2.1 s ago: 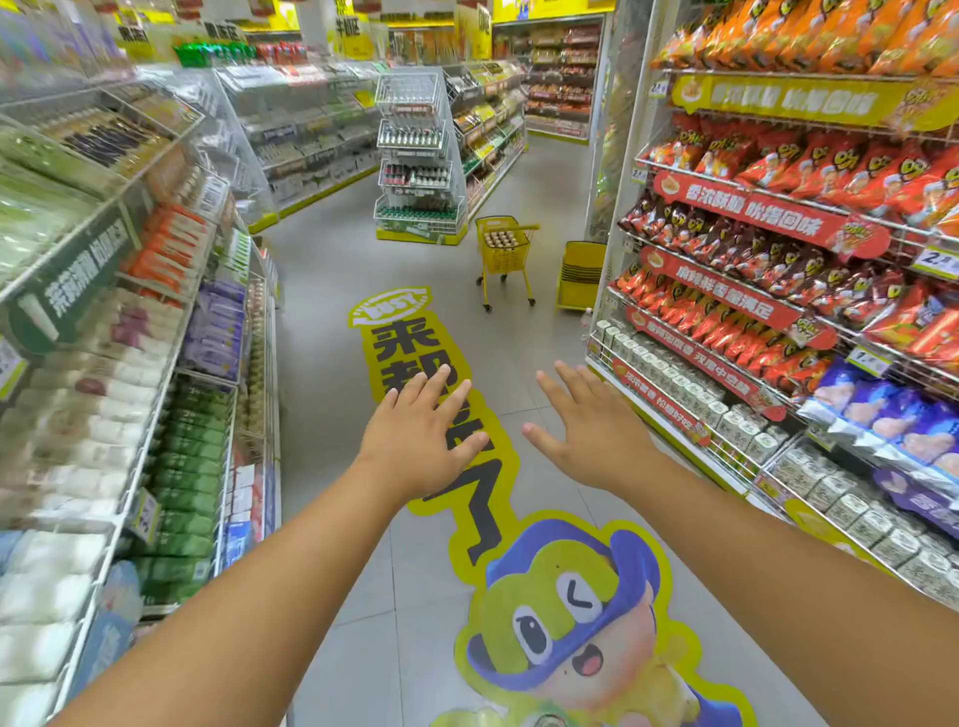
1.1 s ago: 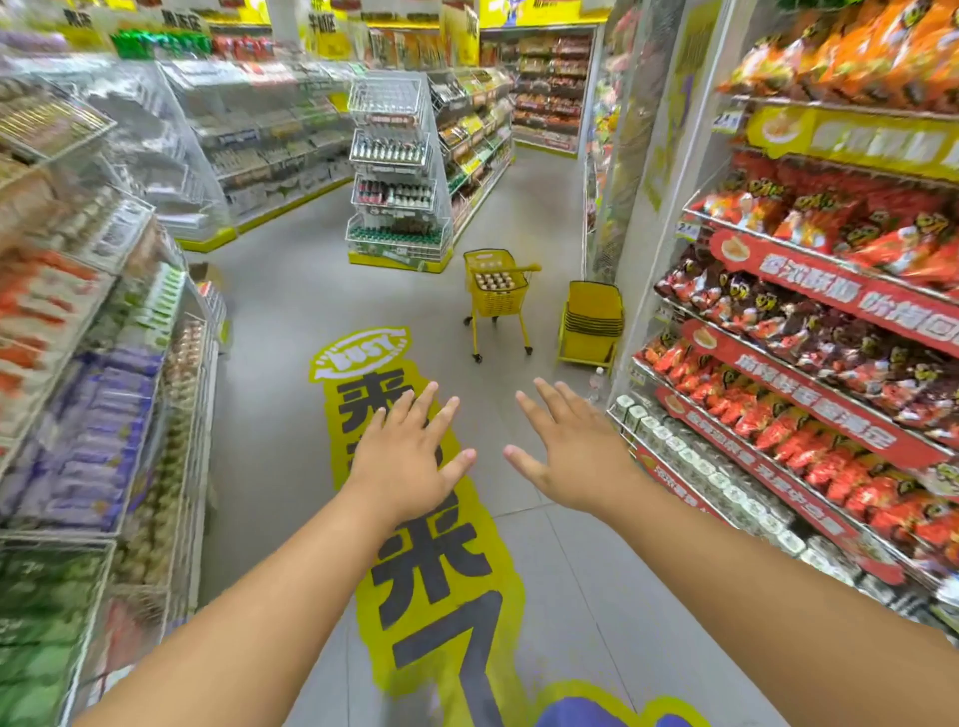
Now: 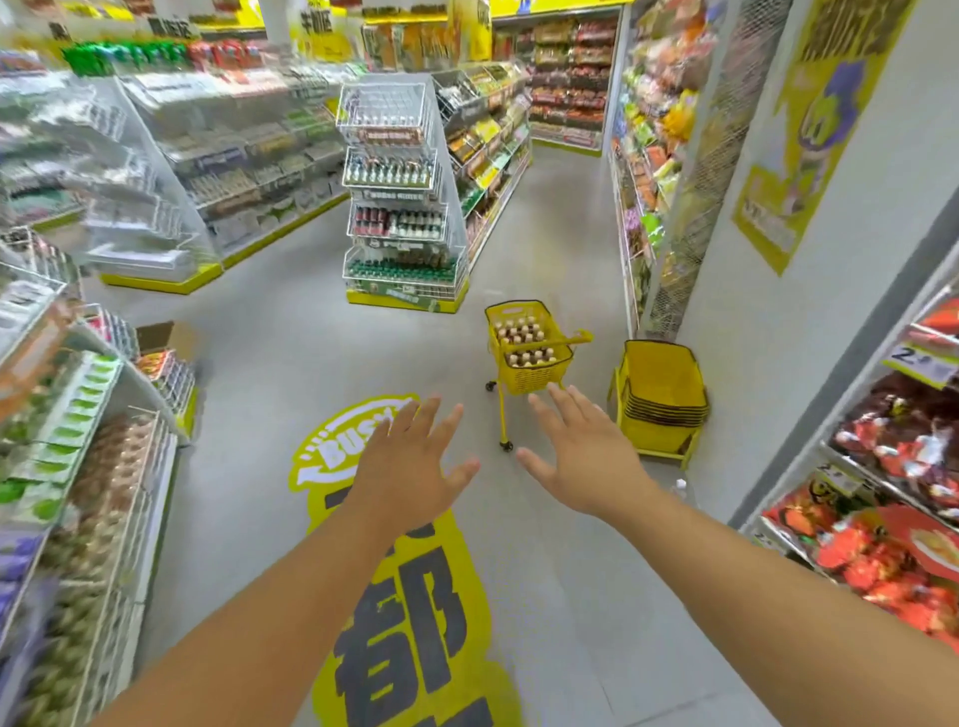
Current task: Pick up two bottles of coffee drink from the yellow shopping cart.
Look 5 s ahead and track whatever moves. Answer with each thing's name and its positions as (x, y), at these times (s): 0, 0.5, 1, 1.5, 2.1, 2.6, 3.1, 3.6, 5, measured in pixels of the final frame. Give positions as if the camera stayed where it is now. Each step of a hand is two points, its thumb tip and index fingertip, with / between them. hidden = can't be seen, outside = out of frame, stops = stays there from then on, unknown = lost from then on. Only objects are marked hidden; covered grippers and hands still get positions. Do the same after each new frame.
left hand: (473, 453)/(454, 404) (447, 299)/(442, 278) (444, 246)/(442, 233) (453, 203)/(448, 195) (441, 189)/(442, 181) (454, 181)/(459, 181) (500, 198)/(510, 197) (522, 233)/(537, 241) (530, 327)/(537, 325)
right hand: (519, 442)/(535, 391) (475, 303)/(495, 284) (465, 260)/(480, 253) (470, 217)/(482, 214) (460, 200)/(474, 200) (470, 184)/(491, 183) (517, 215)/(535, 210) (527, 251)/(544, 257) (532, 330)/(544, 333)

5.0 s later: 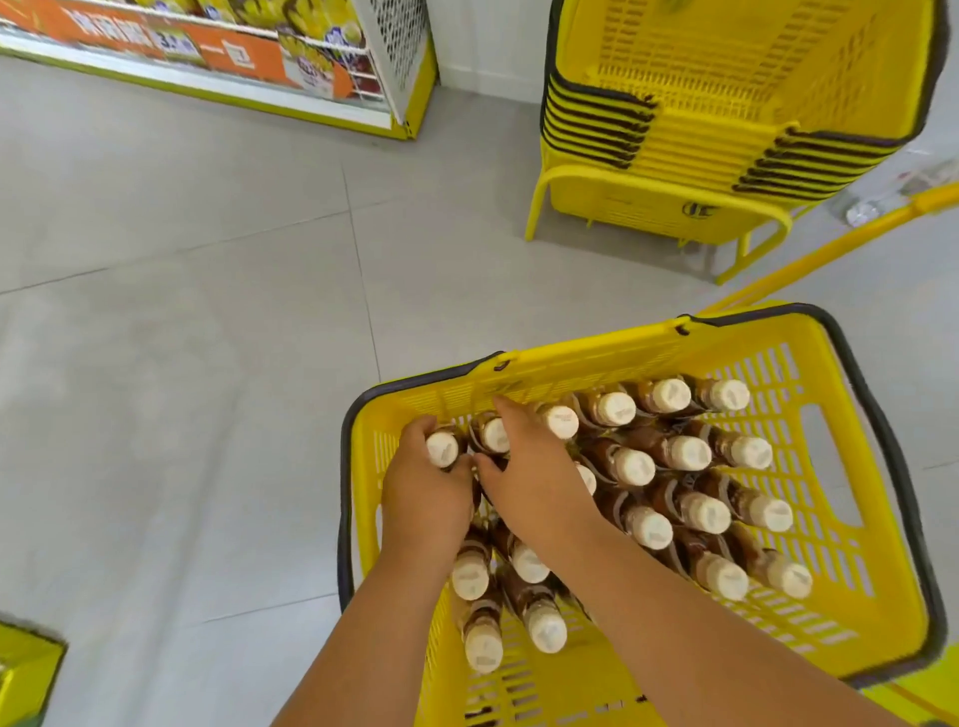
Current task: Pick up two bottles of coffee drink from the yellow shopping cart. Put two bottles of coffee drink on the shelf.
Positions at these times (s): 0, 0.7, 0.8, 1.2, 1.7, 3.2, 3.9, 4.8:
Nescafe coffee bottle with cream cap: (447, 451) (448, 447) (443, 440) (300, 264) hidden hidden hidden hidden
Nescafe coffee bottle with cream cap: (490, 435) (510, 435) (520, 431) hidden hidden hidden hidden hidden
left hand: (463, 450)/(438, 414) (456, 441)/(433, 414) (451, 430)/(427, 404) unknown
right hand: (481, 445)/(496, 386) (492, 442)/(505, 407) (502, 439)/(518, 403) unknown

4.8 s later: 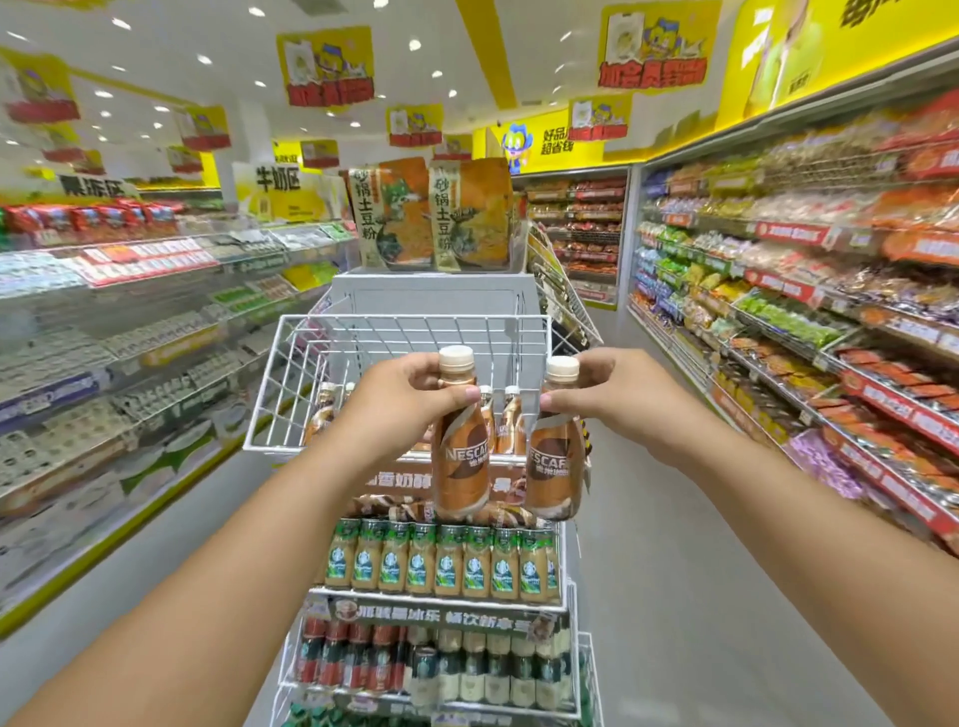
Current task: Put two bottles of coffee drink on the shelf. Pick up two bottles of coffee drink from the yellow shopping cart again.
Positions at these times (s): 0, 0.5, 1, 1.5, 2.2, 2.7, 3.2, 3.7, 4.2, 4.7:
Nescafe coffee bottle with cream cap: (460, 436) (451, 386) (451, 400) (468, 421) (469, 427) (462, 414) (462, 414) (462, 414) (462, 414) hidden
Nescafe coffee bottle with cream cap: (556, 441) (512, 394) (497, 403) (502, 426) (501, 429) (493, 416) (493, 416) (493, 416) (493, 416) hidden
left hand: (476, 385)/(468, 363) (462, 353)/(456, 341) (463, 372)/(459, 367) (475, 386)/(464, 383) (477, 387)/(463, 378) (471, 394)/(460, 363) (483, 426)/(469, 388) (456, 472)/(454, 421) (550, 640)/(562, 530) outside
right hand: (537, 400)/(544, 385) (503, 366)/(509, 361) (486, 372)/(489, 373) (485, 395)/(496, 395) (483, 391)/(509, 391) (482, 392)/(500, 371) (501, 426)/(521, 388) (505, 479)/(542, 431) (632, 691)/(726, 613) unknown

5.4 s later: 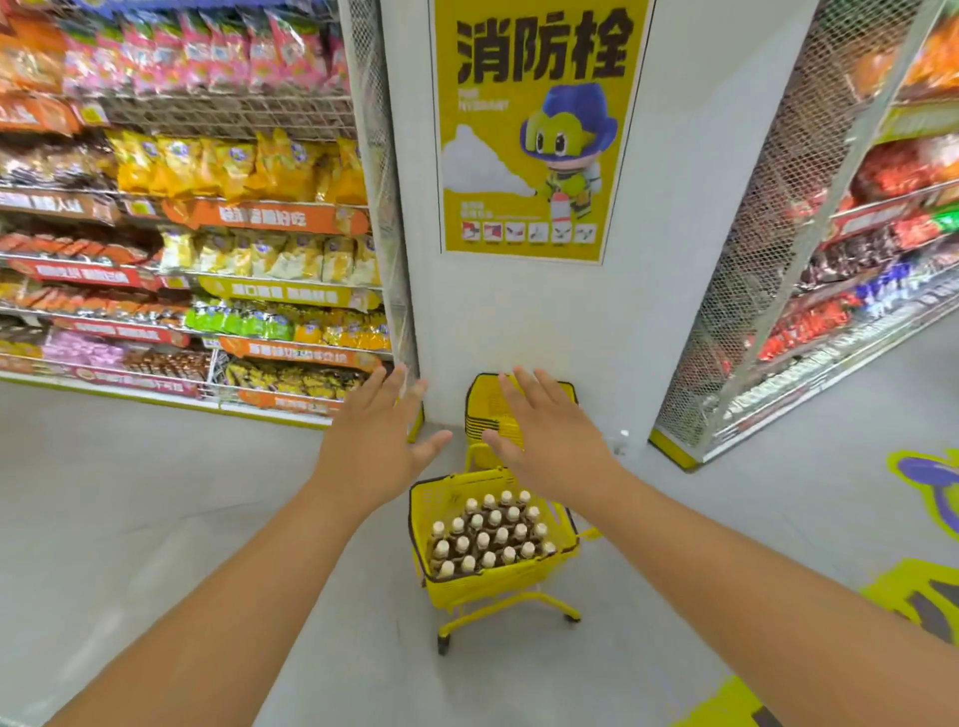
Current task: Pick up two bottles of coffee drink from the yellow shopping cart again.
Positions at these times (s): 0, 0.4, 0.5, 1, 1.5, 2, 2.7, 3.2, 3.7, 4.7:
Nescafe coffee bottle with cream cap: (470, 511) (470, 511) (470, 511) (470, 511) (470, 511) (470, 511) (470, 508) (467, 481) (468, 413) (465, 188)
Nescafe coffee bottle with cream cap: (489, 507) (489, 507) (489, 507) (489, 507) (489, 507) (489, 507) (486, 506) (490, 474) (504, 410) (536, 186)
left hand: (451, 426)/(424, 374) (491, 392)/(468, 360) (490, 380)/(469, 352) (486, 404)/(467, 379) (480, 472)/(461, 456) (479, 502)/(464, 492) (475, 512)/(472, 504) (474, 484)/(466, 475) (475, 414)/(467, 406) (473, 170)/(469, 157)
right hand: (489, 424)/(509, 370) (514, 388)/(527, 363) (510, 375)/(523, 356) (496, 395)/(506, 386) (494, 468)/(497, 454) (483, 503)/(486, 490) (484, 509)/(486, 501) (487, 478)/(488, 469) (500, 411)/(503, 402) (526, 169)/(528, 157)

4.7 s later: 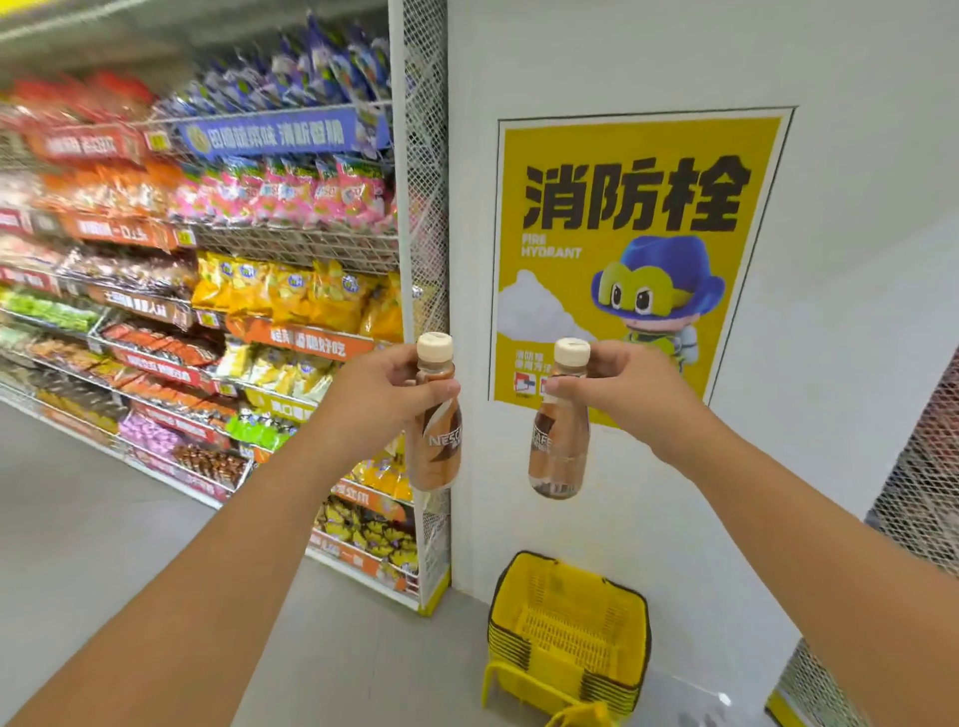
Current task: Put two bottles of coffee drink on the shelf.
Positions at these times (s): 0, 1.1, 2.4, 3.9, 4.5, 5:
Nescafe coffee bottle with cream cap: (435, 415) outside hidden hidden hidden hidden
Nescafe coffee bottle with cream cap: (562, 421) outside hidden hidden hidden hidden
left hand: (455, 387)/(454, 363) outside unknown
right hand: (549, 390)/(555, 370) outside unknown

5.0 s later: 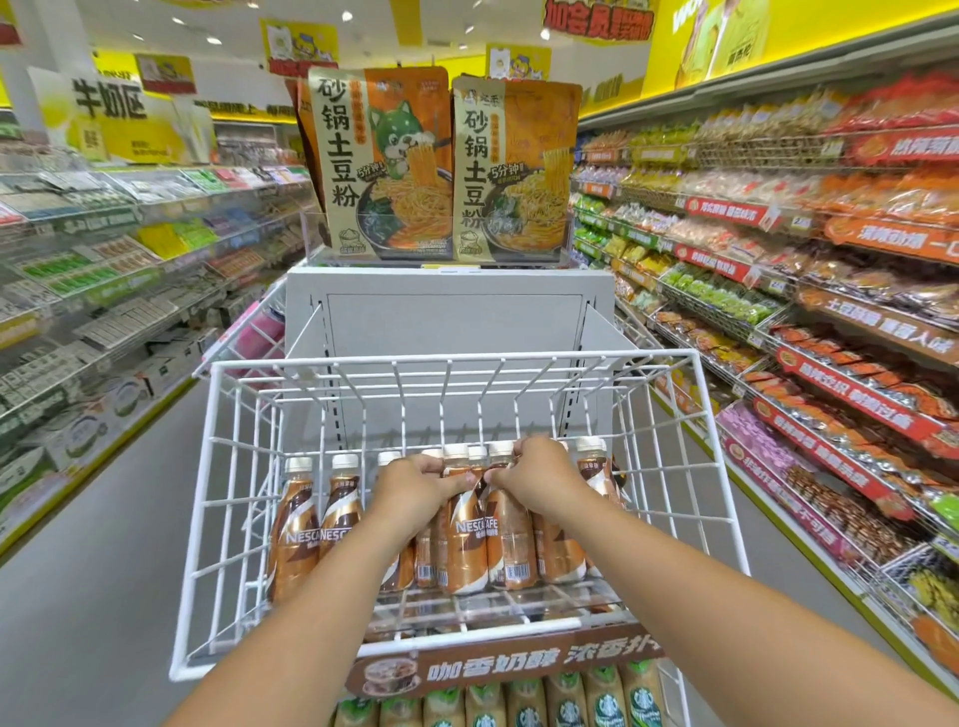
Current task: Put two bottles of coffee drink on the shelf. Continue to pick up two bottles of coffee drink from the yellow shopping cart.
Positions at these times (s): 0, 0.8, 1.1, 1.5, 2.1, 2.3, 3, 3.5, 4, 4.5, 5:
left hand: (478, 471)/(443, 460) (459, 505)/(441, 441) (489, 570)/(457, 479) outside unknown
right hand: (485, 471)/(515, 463) (489, 519)/(512, 455) (539, 587)/(561, 497) outside unknown

